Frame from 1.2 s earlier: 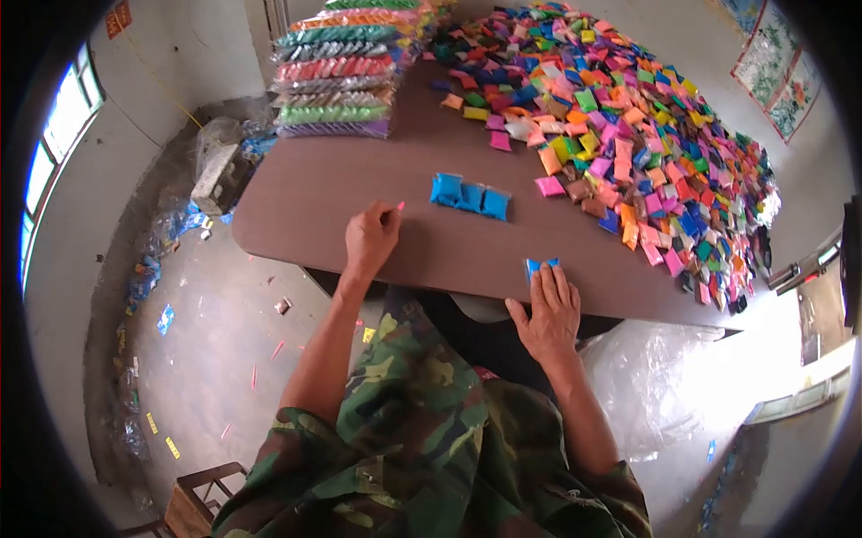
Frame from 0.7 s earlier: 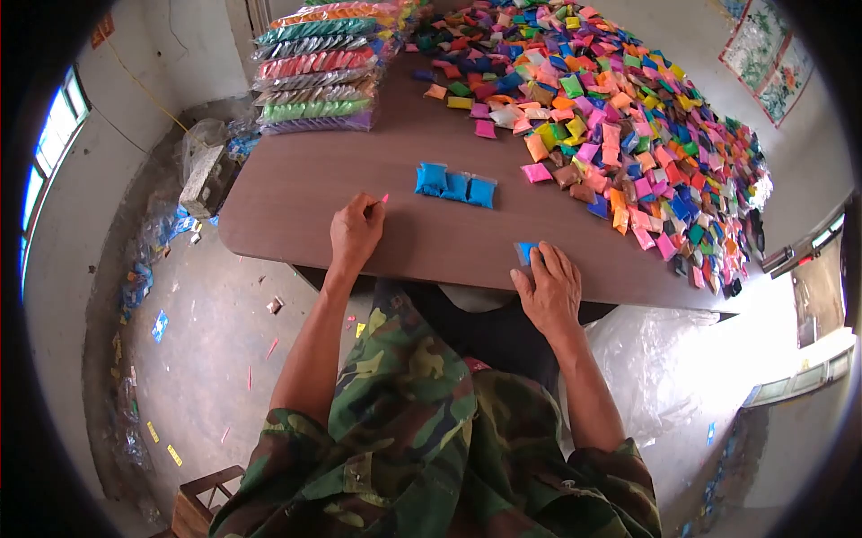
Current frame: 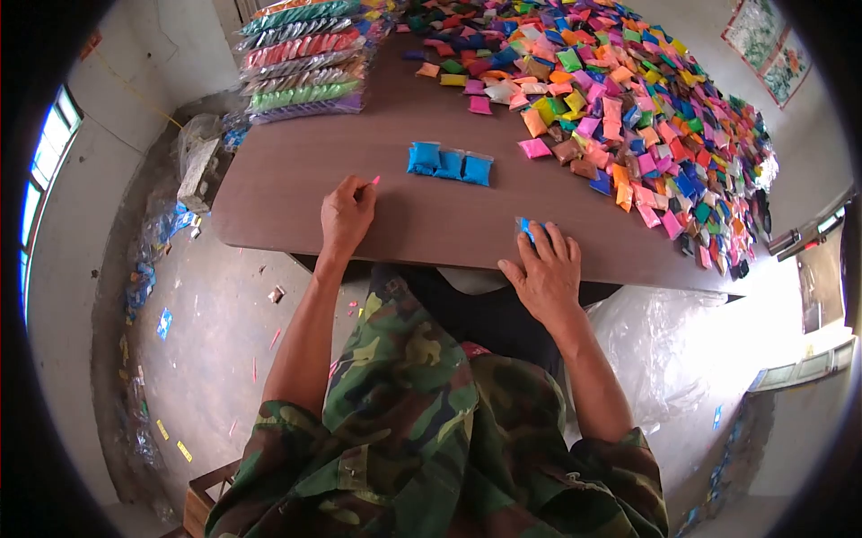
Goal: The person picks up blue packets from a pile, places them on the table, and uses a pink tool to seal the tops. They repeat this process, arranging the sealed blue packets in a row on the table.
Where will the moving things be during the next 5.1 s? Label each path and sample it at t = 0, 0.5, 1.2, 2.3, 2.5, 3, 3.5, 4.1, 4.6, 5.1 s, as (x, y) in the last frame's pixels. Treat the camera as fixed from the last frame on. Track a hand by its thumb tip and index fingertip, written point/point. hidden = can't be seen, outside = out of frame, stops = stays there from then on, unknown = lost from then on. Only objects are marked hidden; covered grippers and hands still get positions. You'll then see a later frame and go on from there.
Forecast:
blue packet: (528, 230) (532, 222) (531, 217) (540, 215) (541, 210) (541, 205) (535, 229) (535, 219) (538, 218) (531, 235)
right hand: (505, 261)/(524, 236) (516, 248)/(535, 218) (521, 239)/(537, 212) (523, 246)/(536, 221) (530, 231)/(544, 210) (530, 231)/(537, 212) (528, 259)/(543, 226) (520, 249)/(537, 220) (524, 238)/(544, 211) (521, 257)/(539, 224)

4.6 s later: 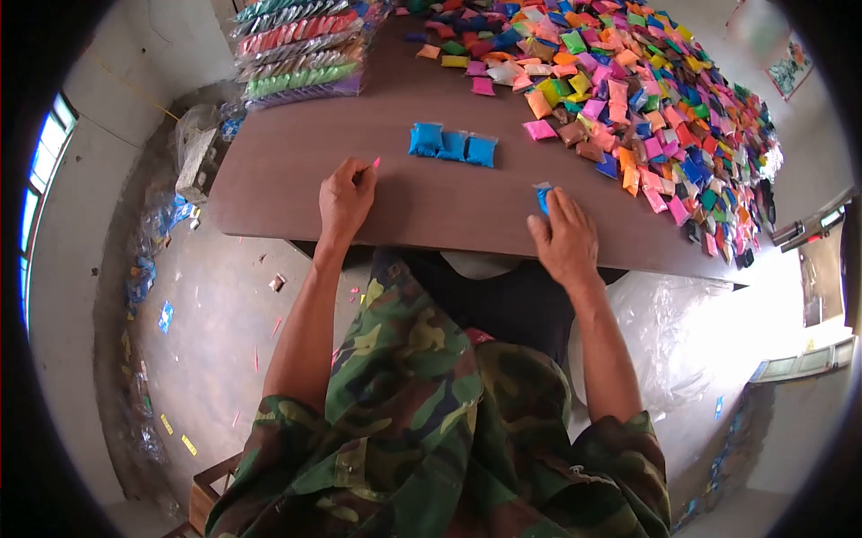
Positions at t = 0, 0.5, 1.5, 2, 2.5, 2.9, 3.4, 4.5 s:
blue packet: (544, 200) (538, 218) (538, 217) (532, 215) (540, 205) (542, 200) (541, 194) (544, 201)
small pink tool: (374, 164) (374, 164) (377, 165) (377, 164) (378, 166) (379, 167) (375, 169) (496, 183)
left hand: (369, 170)/(365, 169) (370, 170)/(364, 169) (370, 172)/(365, 172) (371, 171)/(366, 170) (373, 171)/(368, 174) (374, 171)/(370, 172) (371, 171)/(367, 175) (487, 186)/(486, 181)
right hand: (530, 221)/(550, 193) (527, 240)/(545, 206) (521, 245)/(546, 208) (506, 257)/(535, 212) (518, 239)/(546, 202) (519, 238)/(548, 198) (508, 241)/(534, 197) (526, 234)/(544, 198)

